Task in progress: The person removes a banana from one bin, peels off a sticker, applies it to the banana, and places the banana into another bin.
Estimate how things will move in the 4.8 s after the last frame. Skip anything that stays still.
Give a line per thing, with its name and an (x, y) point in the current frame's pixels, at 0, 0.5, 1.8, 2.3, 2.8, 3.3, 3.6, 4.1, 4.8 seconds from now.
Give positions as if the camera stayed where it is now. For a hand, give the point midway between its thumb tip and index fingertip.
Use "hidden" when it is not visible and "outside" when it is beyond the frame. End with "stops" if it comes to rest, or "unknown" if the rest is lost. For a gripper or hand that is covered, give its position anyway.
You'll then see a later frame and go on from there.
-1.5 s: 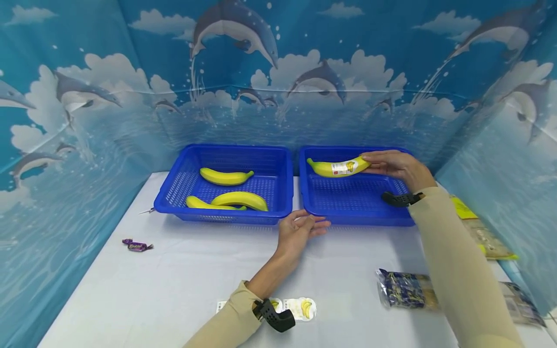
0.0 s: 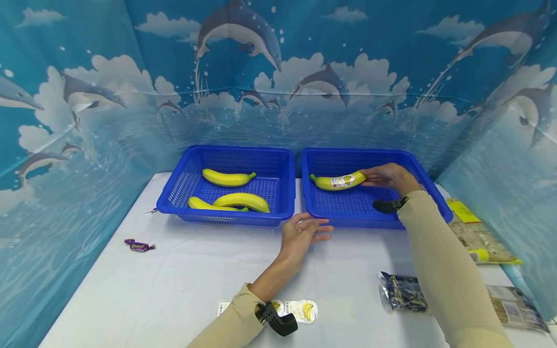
left hand: (326, 219) (326, 219) (312, 228) (268, 203) (223, 187) (187, 185) (176, 185) (166, 192) (166, 200)
right hand: (370, 173) (374, 176) (380, 157) (373, 152) (364, 158) (351, 162) (342, 164) (328, 165) (307, 164)

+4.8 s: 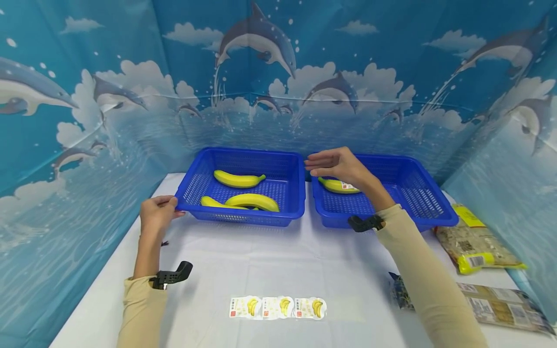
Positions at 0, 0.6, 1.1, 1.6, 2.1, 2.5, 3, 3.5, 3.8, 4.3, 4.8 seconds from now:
right hand: (318, 165) (301, 163) (287, 162) (276, 164) (271, 164) (265, 170) (262, 177) (263, 180) (263, 181) (262, 185) (263, 186)

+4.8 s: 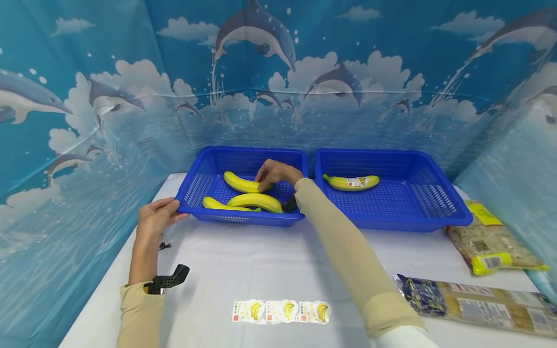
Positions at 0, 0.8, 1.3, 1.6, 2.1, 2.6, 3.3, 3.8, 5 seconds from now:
plain yellow banana: (246, 186) (245, 182) (246, 178) (245, 181) (244, 181) (253, 189) (263, 208) (277, 219) (307, 248)
right hand: (266, 185) (265, 179) (269, 173) (270, 173) (272, 172) (284, 180) (297, 198) (313, 210) (344, 239)

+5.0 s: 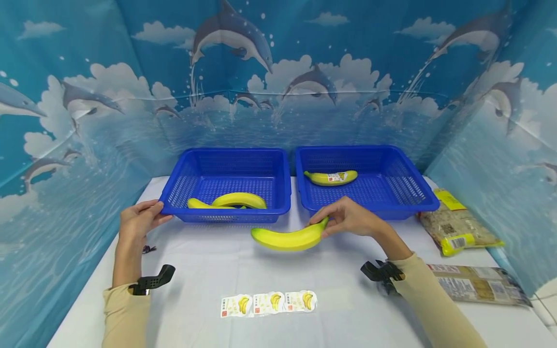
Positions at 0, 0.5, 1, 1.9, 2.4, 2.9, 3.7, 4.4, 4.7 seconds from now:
plain yellow banana: (290, 241) (291, 249) (296, 254) stops
left hand: (169, 202) (168, 202) (167, 201) (167, 202) (168, 200) (186, 185) (287, 246) (300, 297) (299, 302)
right hand: (324, 230) (325, 239) (327, 244) (328, 250) stops

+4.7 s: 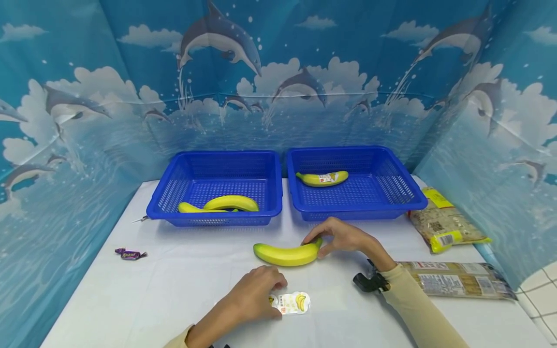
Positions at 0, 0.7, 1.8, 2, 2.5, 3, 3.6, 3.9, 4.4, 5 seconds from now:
strip of banana stickers: (283, 304) (281, 304) (283, 303) (283, 303) (284, 306) (289, 306) (291, 299) stops
white banana sticker: (294, 303) (294, 303) (296, 302) (297, 302) (301, 306) (307, 302) (309, 297) (308, 295) (307, 287) (306, 286)
left hand: (292, 303) (290, 304) (291, 305) (291, 305) (298, 304) (305, 300) (308, 292) (308, 288) (306, 285) (302, 288)
right hand: (318, 251) (317, 249) (318, 247) (320, 246) (320, 244) (311, 256) (307, 278) (307, 283) stops

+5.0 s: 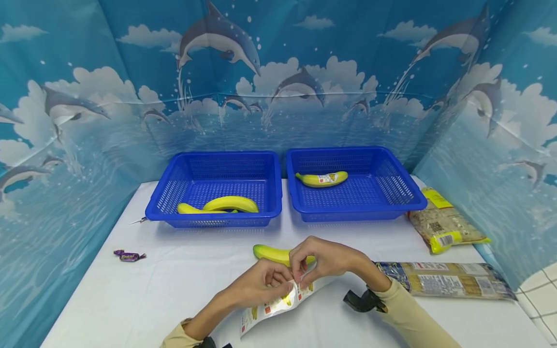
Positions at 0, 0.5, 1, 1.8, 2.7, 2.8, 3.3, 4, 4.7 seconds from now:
strip of banana stickers: (292, 297) (292, 295) (294, 294) (295, 298) (293, 308) stops
white banana sticker: (305, 287) (305, 284) (308, 284) (312, 286) (310, 282) (310, 282) (309, 281) (303, 277) (293, 264)
left hand: (302, 288) (301, 285) (303, 285) (302, 290) (303, 301) (303, 301) (309, 294) (301, 275) (291, 264)
right hand: (306, 286) (305, 283) (308, 283) (311, 283) (309, 275) (308, 275) (306, 272) (307, 270) (308, 258)

